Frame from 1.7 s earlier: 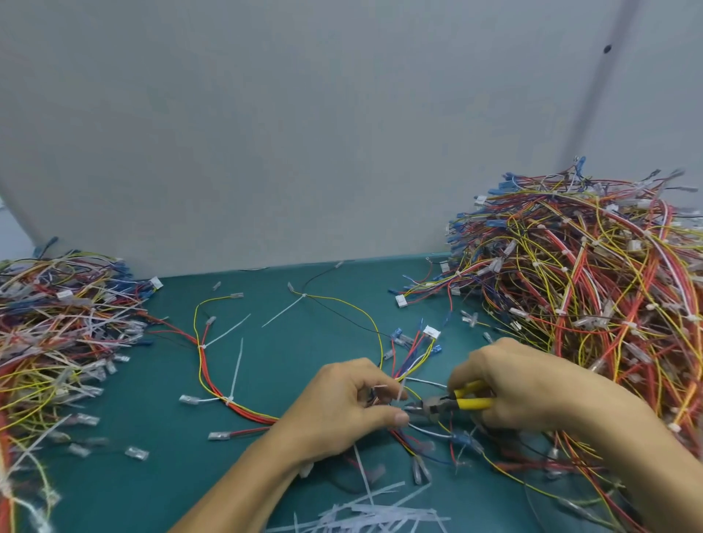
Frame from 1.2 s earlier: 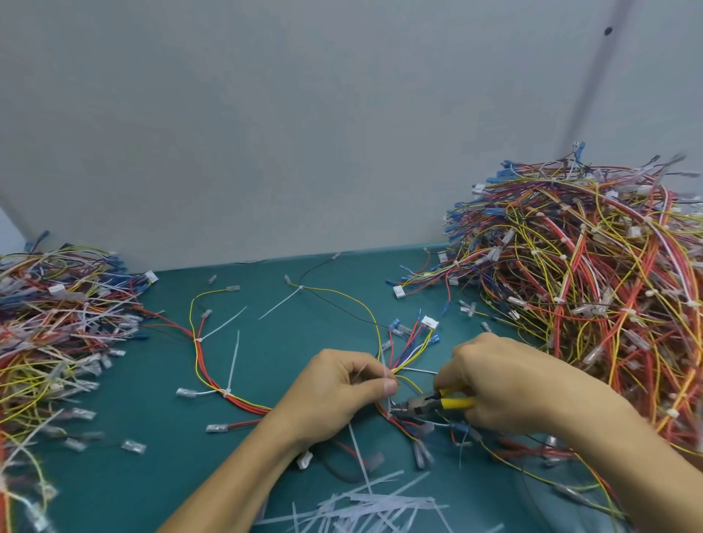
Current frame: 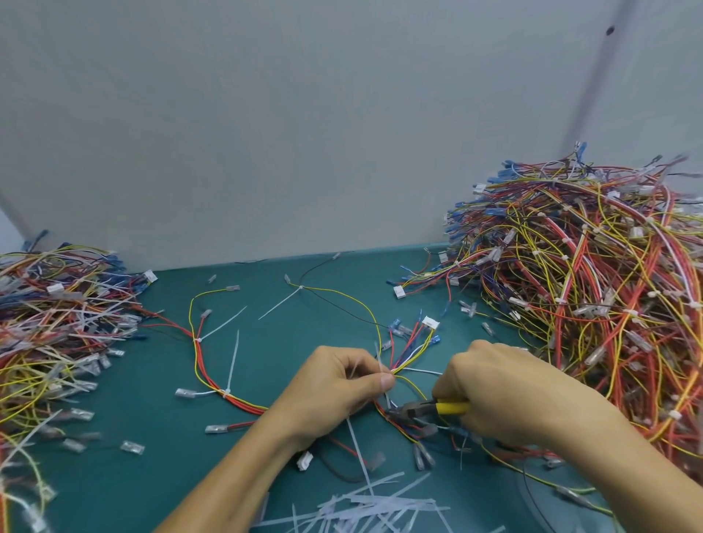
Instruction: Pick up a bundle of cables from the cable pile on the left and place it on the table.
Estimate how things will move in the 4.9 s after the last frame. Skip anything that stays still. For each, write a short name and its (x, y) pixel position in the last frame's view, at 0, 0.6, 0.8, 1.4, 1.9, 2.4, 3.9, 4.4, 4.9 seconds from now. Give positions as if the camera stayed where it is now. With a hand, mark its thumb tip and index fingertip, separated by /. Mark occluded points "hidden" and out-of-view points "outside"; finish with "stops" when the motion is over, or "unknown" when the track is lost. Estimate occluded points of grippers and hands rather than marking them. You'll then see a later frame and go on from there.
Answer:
yellow-handled cutters: (434, 408) (416, 392) (417, 394) (402, 389) (398, 393) (395, 395) (373, 382) (372, 400) (348, 409)
multicolored cable bundle: (313, 421) (305, 418) (304, 420) (311, 417) (311, 417) (310, 418) (299, 418) stops
left hand: (393, 379)/(388, 390) (329, 397)/(341, 379) (352, 429)/(358, 398) (342, 380)/(345, 387) (345, 383)/(348, 390) (346, 387)/(351, 393) (277, 411)/(293, 396) (305, 397)/(301, 406) (304, 389)/(291, 400)
right hand: (464, 402)/(474, 416) (423, 384)/(395, 365) (421, 386)/(400, 368) (414, 378)/(387, 360) (407, 386)/(385, 368) (406, 385)/(389, 379) (380, 400)/(386, 376) (375, 397)/(382, 380) (365, 409)/(368, 399)

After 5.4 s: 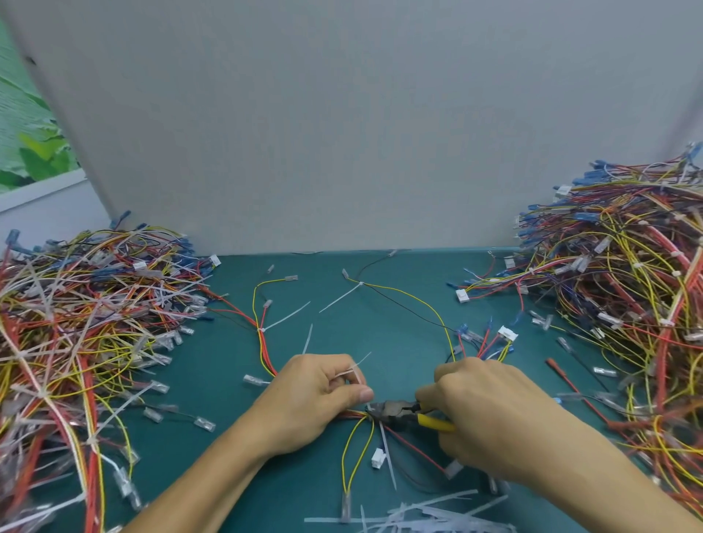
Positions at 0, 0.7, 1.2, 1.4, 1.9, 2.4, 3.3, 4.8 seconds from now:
yellow-handled cutters: (417, 415) (419, 420) (476, 400) (438, 393) (387, 400) (374, 399) (407, 410) (370, 397)
multicolored cable bundle: (367, 414) (368, 415) (412, 431) (412, 431) (401, 430) (389, 428) (428, 439) (390, 446)
left hand: (370, 388)/(356, 400) (368, 379)/(357, 392) (311, 352)/(328, 351) (335, 377)/(348, 350) (335, 366)/(327, 378) (337, 364)/(327, 376) (353, 364)/(346, 385) (236, 301)/(242, 305)
right hand: (447, 413)/(443, 409) (452, 416)/(456, 411) (496, 406)/(511, 398) (446, 395)/(461, 394) (402, 394)/(405, 390) (388, 398)/(395, 394) (430, 409)/(442, 402) (363, 408)/(384, 392)

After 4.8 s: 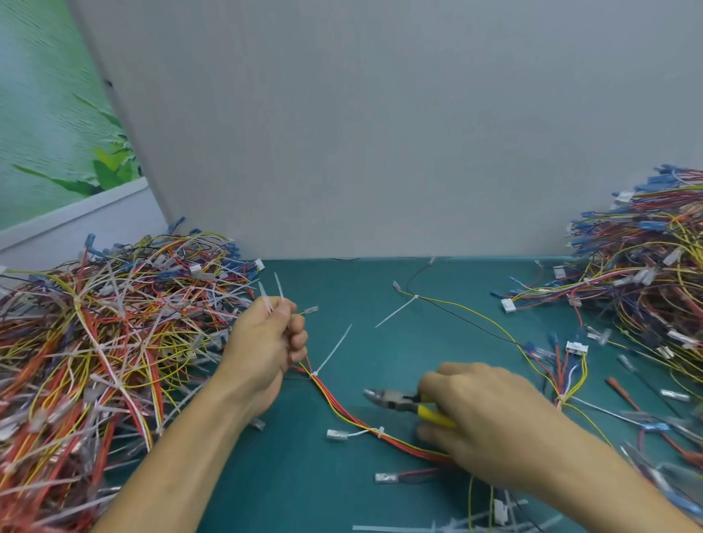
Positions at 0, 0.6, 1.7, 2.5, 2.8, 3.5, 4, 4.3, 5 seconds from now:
yellow-handled cutters: (417, 406) (410, 457) (416, 411) (382, 408) (383, 409) (380, 407) stops
multicolored cable bundle: (439, 457) (394, 442) (413, 449) (401, 449) (402, 450) (405, 451) (408, 451) (411, 449) (477, 477)
left hand: (285, 305)/(292, 309) (349, 371)/(343, 370) (347, 383)/(350, 381) (345, 374)/(340, 376) (345, 374)/(340, 378) (345, 374)/(337, 379) (344, 375)/(338, 379) (345, 374)/(341, 375) (346, 366)/(334, 374)
right hand: (412, 417)/(432, 402) (440, 445)/(423, 438) (403, 429)/(436, 422) (365, 407)/(398, 412) (366, 408)/(399, 412) (369, 405)/(398, 408) (371, 397)/(396, 407) (367, 398)/(393, 401) (375, 401)/(391, 394)

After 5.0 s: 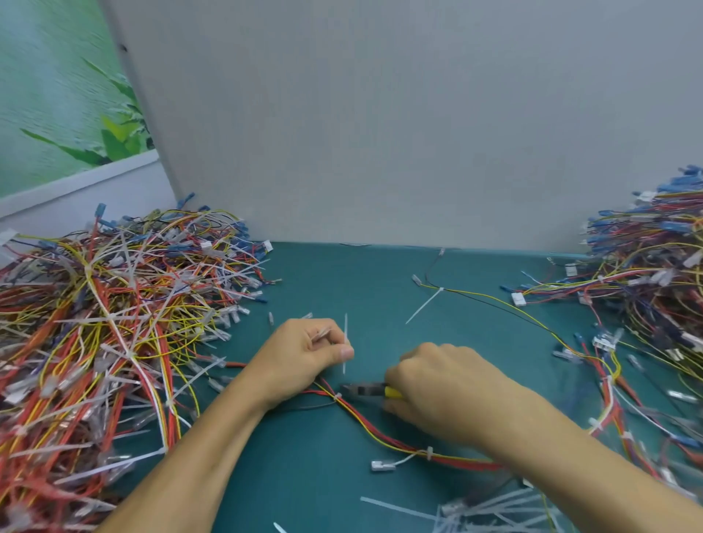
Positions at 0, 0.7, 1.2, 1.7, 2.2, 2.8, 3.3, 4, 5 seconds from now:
yellow-handled cutters: (386, 390) (598, 372) (492, 361) (492, 393) (502, 388) (514, 307) (546, 314) (555, 317) (490, 341)
multicolored cable bundle: (483, 465) (547, 463) (457, 436) (465, 458) (484, 441) (491, 459) (485, 463) (483, 463) (483, 473)
left hand: (356, 350)/(343, 358) outside/(488, 500) (415, 374)/(406, 380) (399, 280)/(419, 268) (440, 267)/(428, 280) (471, 348)/(474, 335) (460, 336)/(461, 341) (414, 347)/(426, 355) (396, 335)/(435, 326)
right hand: (384, 386)/(400, 381) (612, 418)/(599, 385) (485, 397)/(503, 371) (516, 414)/(502, 401) (515, 412)/(511, 397) (471, 309)/(485, 318) (493, 303)/(518, 303) (501, 303)/(530, 305) (445, 356)/(467, 347)

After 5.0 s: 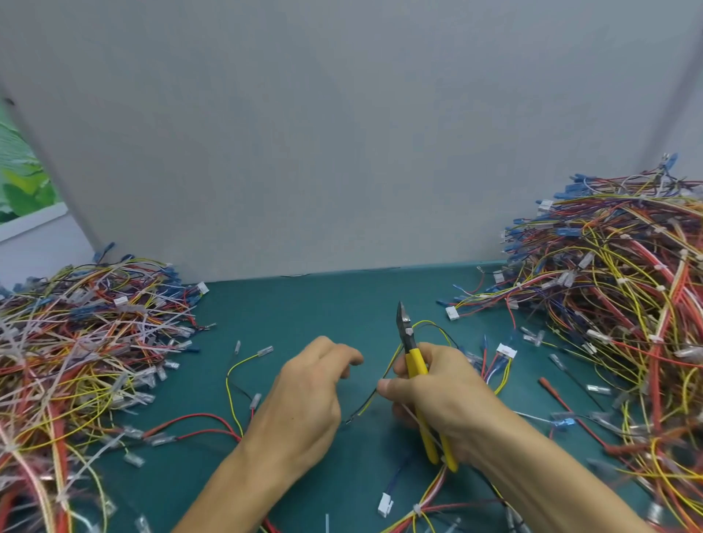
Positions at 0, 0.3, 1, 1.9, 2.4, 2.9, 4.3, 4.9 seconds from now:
yellow-handled cutters: (416, 366) (400, 378) (401, 356) (403, 409) (399, 412) (398, 412) (401, 399) (480, 369)
multicolored cable bundle: (418, 508) (419, 508) (434, 476) (434, 474) (434, 475) (433, 474) (435, 477) (427, 473)
left hand: (322, 374)/(362, 358) (369, 400)/(372, 394) (357, 408)/(351, 396) (348, 394)/(348, 388) (349, 396)/(345, 393) (348, 399)/(347, 396) (345, 385)/(351, 378) unknown
right hand: (376, 387)/(396, 375) (370, 407)/(372, 396) (380, 367)/(374, 358) (421, 392)/(401, 390) (415, 398)/(396, 391) (418, 397)/(402, 395) (418, 390)/(405, 383) (467, 374)/(486, 366)

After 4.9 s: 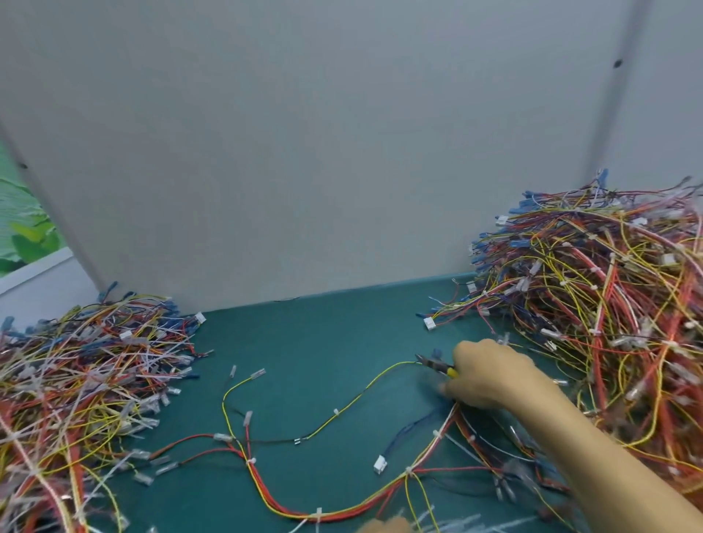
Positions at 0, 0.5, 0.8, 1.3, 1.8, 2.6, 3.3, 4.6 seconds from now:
yellow-handled cutters: (450, 371) (444, 366) (462, 336) (453, 290) (475, 316) (404, 324) (428, 307) (461, 327)
multicolored cable bundle: (409, 470) (410, 469) (409, 433) (366, 335) (363, 321) (384, 448) (385, 429) (370, 350)
right hand: (440, 377)/(456, 368) (445, 374)/(456, 362) (429, 339)/(443, 340) (423, 257)/(427, 263) (440, 294)/(440, 293) (364, 337)/(368, 325) (386, 314)/(394, 307) (436, 300)/(434, 301)

